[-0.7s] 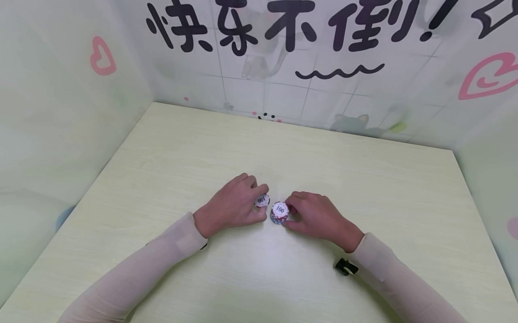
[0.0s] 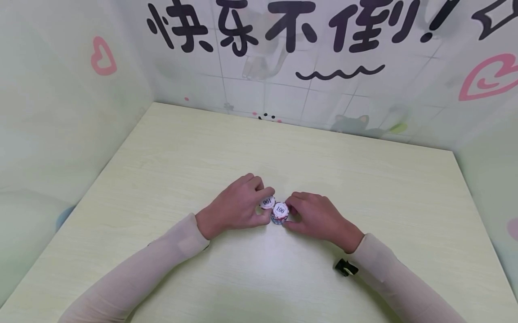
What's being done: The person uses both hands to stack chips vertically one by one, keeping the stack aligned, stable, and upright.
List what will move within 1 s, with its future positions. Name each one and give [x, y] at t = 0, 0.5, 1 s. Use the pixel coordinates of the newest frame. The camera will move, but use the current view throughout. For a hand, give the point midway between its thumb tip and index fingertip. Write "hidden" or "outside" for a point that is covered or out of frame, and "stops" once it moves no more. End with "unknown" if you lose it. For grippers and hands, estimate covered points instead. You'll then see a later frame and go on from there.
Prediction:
white 100 poker chip: [268, 202] [274, 205] [278, 208]
left hand: [261, 203] [267, 206] [273, 209]

